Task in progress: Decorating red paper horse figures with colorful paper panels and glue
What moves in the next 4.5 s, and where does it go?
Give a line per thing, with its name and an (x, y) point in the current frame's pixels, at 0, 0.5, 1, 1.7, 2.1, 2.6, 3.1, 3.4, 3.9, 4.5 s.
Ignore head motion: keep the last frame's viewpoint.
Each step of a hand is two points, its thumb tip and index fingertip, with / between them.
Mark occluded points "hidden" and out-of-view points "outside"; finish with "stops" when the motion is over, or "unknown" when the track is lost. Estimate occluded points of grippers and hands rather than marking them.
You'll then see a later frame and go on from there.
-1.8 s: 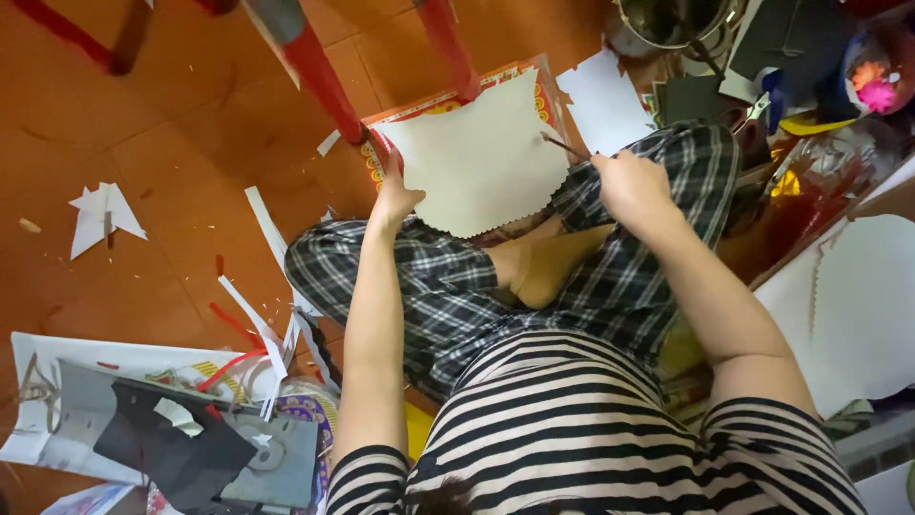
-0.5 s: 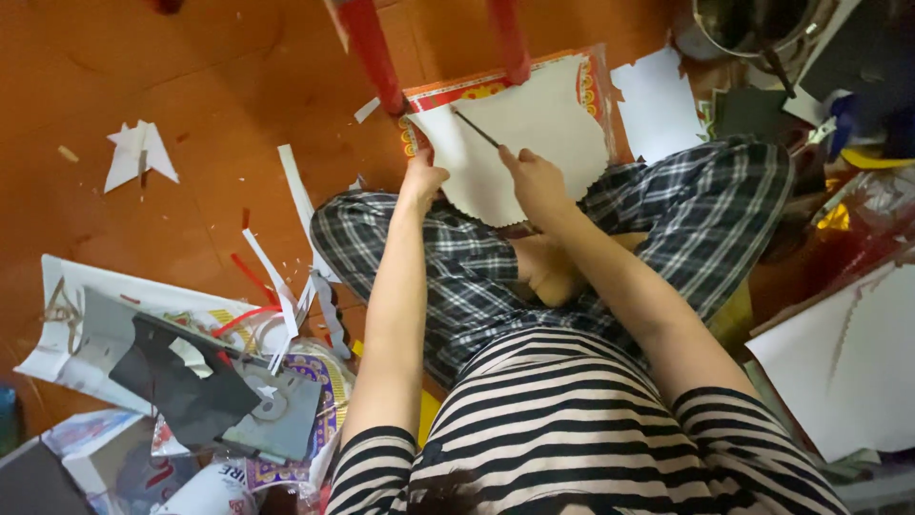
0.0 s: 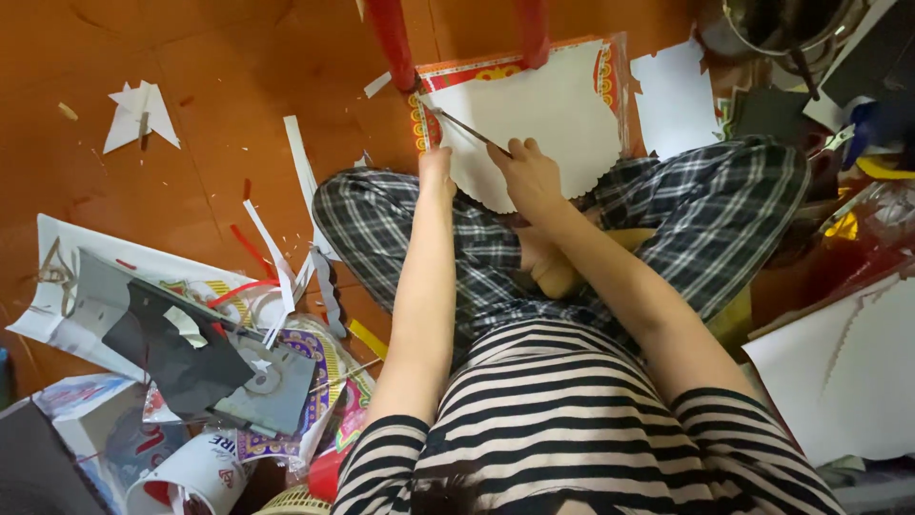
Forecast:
curved red and yellow paper panel with white back: (526, 129) (521, 137) (524, 151) (526, 143) (532, 137) (531, 147) (583, 164) (579, 164) (529, 143) (551, 91)
thin brown glue stick: (472, 132) (486, 192) (538, 136) (725, 124) (702, 87) (845, 34) outside stops
left hand: (450, 148)/(437, 147) (430, 132)/(436, 145) (455, 153)/(449, 141) (446, 147)/(448, 135) (451, 142)/(454, 131) (462, 137)/(457, 124) (545, 140)/(540, 119) (575, 155)/(563, 111) (494, 89)/(509, 69) outside
right hand: (512, 164)/(486, 144) (518, 230)/(502, 213) (557, 162)/(543, 149) (733, 119)/(707, 120) (711, 111)/(690, 100) (785, 70)/(784, 56) (548, 97)/(565, 82) (588, 73)/(596, 70) (577, 196)/(576, 184) outside

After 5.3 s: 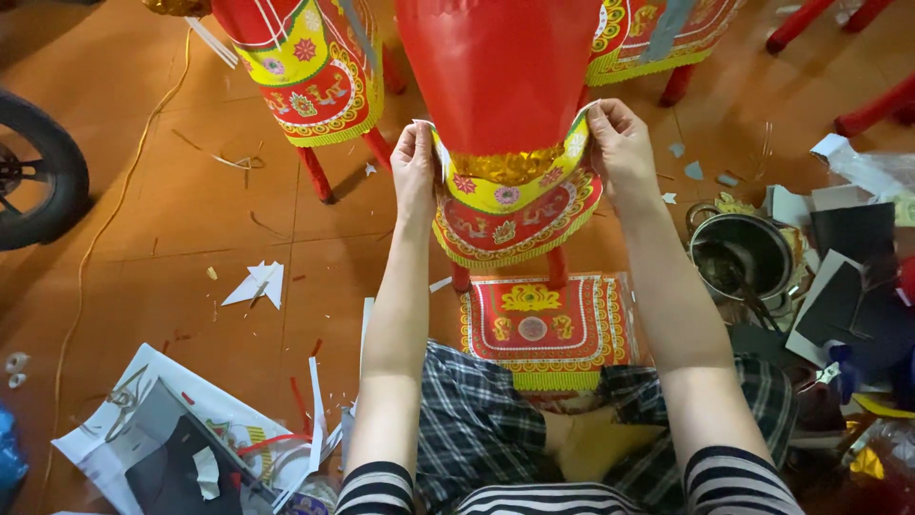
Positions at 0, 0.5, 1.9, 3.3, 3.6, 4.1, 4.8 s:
curved red and yellow paper panel with white back: (508, 217) (521, 202) (482, 204) (480, 215) (482, 217) (475, 218) (465, 201)
left hand: (423, 120)/(434, 130) (422, 124)/(432, 128) (399, 120)/(413, 127) (417, 114)/(411, 91) (408, 111)/(405, 89) (404, 178)/(421, 152) (428, 255)/(418, 230)
right hand: (589, 104)/(584, 112) (587, 115)/(580, 124) (556, 92)/(550, 105) (539, 91)/(529, 75) (547, 91)/(533, 79) (526, 161)/(517, 136) (513, 249)/(529, 216)

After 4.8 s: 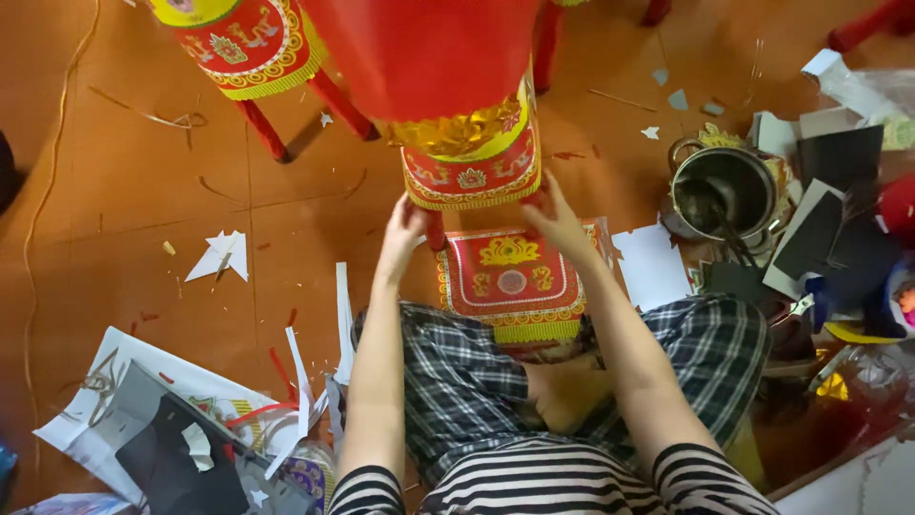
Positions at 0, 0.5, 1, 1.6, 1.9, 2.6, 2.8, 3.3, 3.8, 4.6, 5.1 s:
curved red and yellow paper panel with white back: (472, 172) (472, 172) (472, 172) (467, 162) (408, 178) (154, 313) (114, 329) (71, 320) (75, 320) (281, 2) (281, 2)
red paper horse with saddle panels and gold collar: (450, 79) (450, 79) (472, 75) (438, 104) (330, 185) (67, 361) (51, 363) (30, 291) (36, 290) outside outside
left hand: (428, 216)/(416, 188) (454, 216)/(434, 195) (451, 215)/(432, 199) (445, 226)/(432, 211) (450, 252)/(426, 246) (280, 326)/(259, 324) (209, 341)/(193, 335) (195, 328)/(168, 328) (196, 329)/(171, 338) (367, 246)/(359, 241) (618, 233)/(618, 212)
right hand: (521, 207)/(538, 170) (535, 217)/(556, 185) (529, 228)/(542, 195) (521, 228)/(530, 206) (475, 251)/(485, 237) (388, 350)/(369, 316) (412, 373)/(391, 353) (406, 391)/(387, 377) (399, 393)/(381, 380) (435, 331)/(431, 323) (731, 117)/(731, 118)

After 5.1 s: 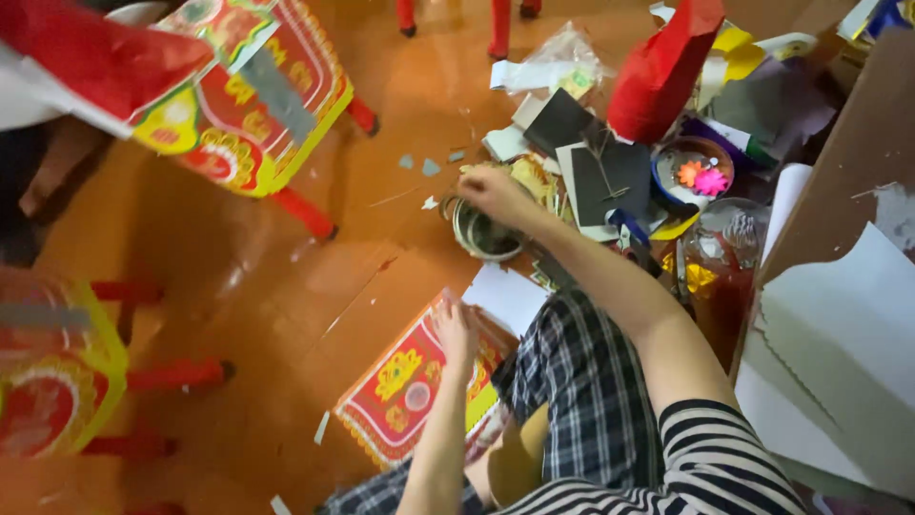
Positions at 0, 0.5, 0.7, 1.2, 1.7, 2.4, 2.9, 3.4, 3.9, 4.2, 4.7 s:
plain red paper horse: (486, 14) (486, 14) outside outside outside (599, 133) (319, 317) (306, 323) (257, 348) (255, 329) (255, 329)
thin brown glue stick: (542, 254) (542, 254) (542, 254) (542, 254) (542, 254) (542, 254) (542, 254) (542, 254) (526, 243) (525, 236) (518, 248)
thin brown glue stick: (548, 254) (548, 254) (548, 254) (548, 254) (548, 254) (548, 254) (548, 254) (548, 254) (527, 248) (525, 240) (518, 252)
left hand: (477, 311)/(463, 296) (478, 303)/(468, 287) (478, 305)/(467, 289) (481, 305)/(469, 286) (482, 297)/(473, 283) (423, 308)/(361, 301) (372, 452)/(335, 453) (356, 451)/(326, 450) (352, 439)/(315, 445) (346, 457)/(309, 455) (349, 453)/(318, 449)
right hand: (460, 196)/(462, 192) (517, 24)/(517, 27) outside outside (548, 31)/(571, 19) (557, 229)/(561, 199) (433, 325)/(425, 310) (422, 331)/(414, 305) (539, 255)/(541, 247) (537, 251)/(545, 240) (535, 263)/(540, 259)

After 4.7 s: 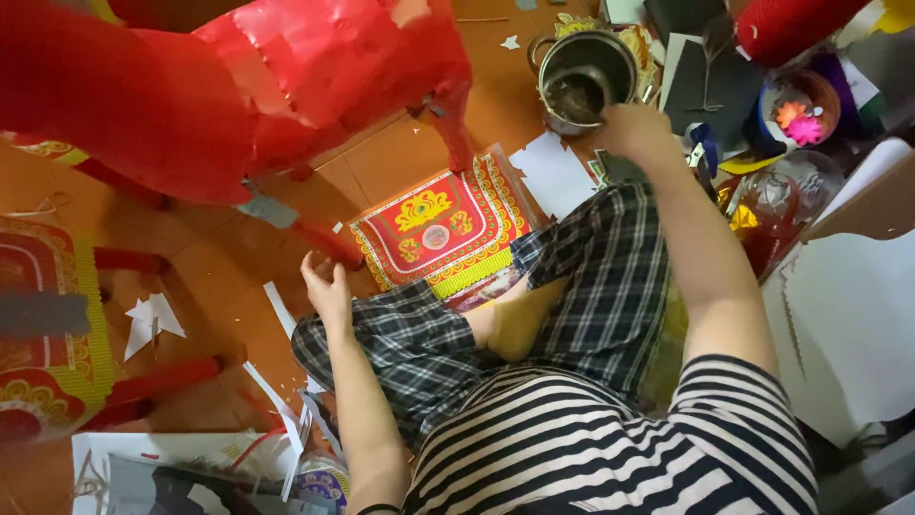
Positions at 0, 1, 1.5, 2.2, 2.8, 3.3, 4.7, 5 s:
plain red paper horse: (272, 93) (298, 75) (297, 78) (286, 90) (267, 87) (276, 94) (257, 97) (275, 112)
thin brown glue stick: (593, 112) (133, 147) (134, 127) (324, 193) (492, 92) (402, 144) (497, 98) (584, 75)
thin brown glue stick: (593, 116) (96, 198) (84, 163) (307, 216) (483, 94) (385, 163) (471, 88) (575, 84)
left hand: (339, 263)/(309, 249) (367, 266)/(342, 258) (366, 262)/(343, 254) (360, 259)/(335, 250) (359, 256)/(331, 246) (360, 255)/(330, 243) (364, 252)/(336, 242) (361, 257)/(339, 246)
right hand: (609, 134)/(611, 134) (252, 220)/(240, 214) (251, 200)/(231, 195) (371, 236)/(370, 233) (496, 153)/(497, 126) (422, 201)/(412, 175) (491, 153)/(514, 120) (603, 105)/(609, 100)

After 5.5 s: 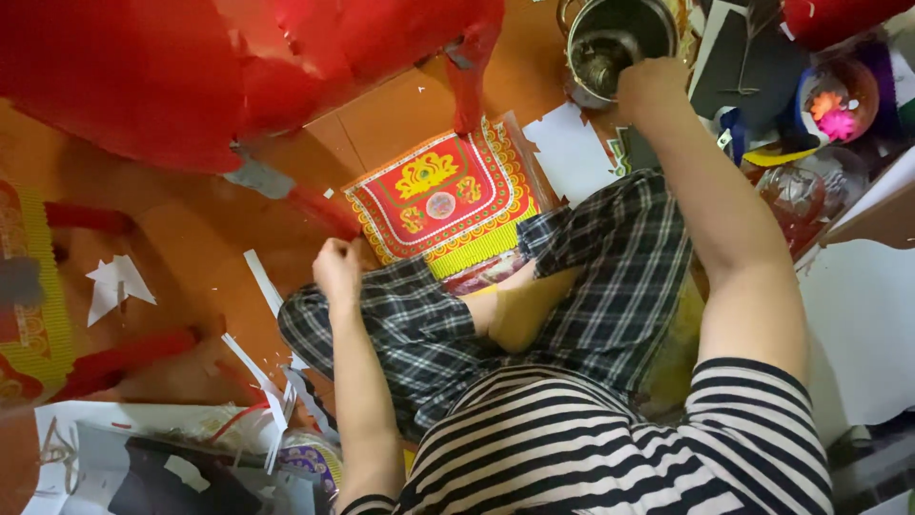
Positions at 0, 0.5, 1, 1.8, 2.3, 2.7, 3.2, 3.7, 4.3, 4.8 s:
thin brown glue stick: (612, 79) (619, 127) (474, 241) (440, 217) (477, 257) (422, 225) (583, 130) (556, 168) stops
thin brown glue stick: (609, 83) (618, 130) (473, 244) (439, 220) (476, 259) (421, 228) (584, 133) (560, 167) stops
narrow white paper fringe strips: (257, 376) (257, 376) (257, 376) (257, 376) (257, 376) (257, 376) (257, 376) (257, 376) (242, 434) (54, 437)
left hand: (355, 240)/(350, 250) (431, 254)/(393, 209) (429, 265)/(391, 215) (414, 247)/(393, 216) (411, 236)/(395, 217) (410, 242)/(399, 233) (283, 300)/(282, 305) (248, 391)/(249, 398) (271, 487)/(257, 478) (58, 455)/(50, 448)
right hand: (628, 103)/(646, 93) (637, 156)/(638, 145) (496, 256)/(479, 236) (488, 234)/(470, 215) (521, 277)/(508, 256) (472, 239)/(449, 224) (589, 138)/(586, 120) (530, 242)/(524, 227) (500, 250)/(496, 234) (515, 234)/(513, 220)

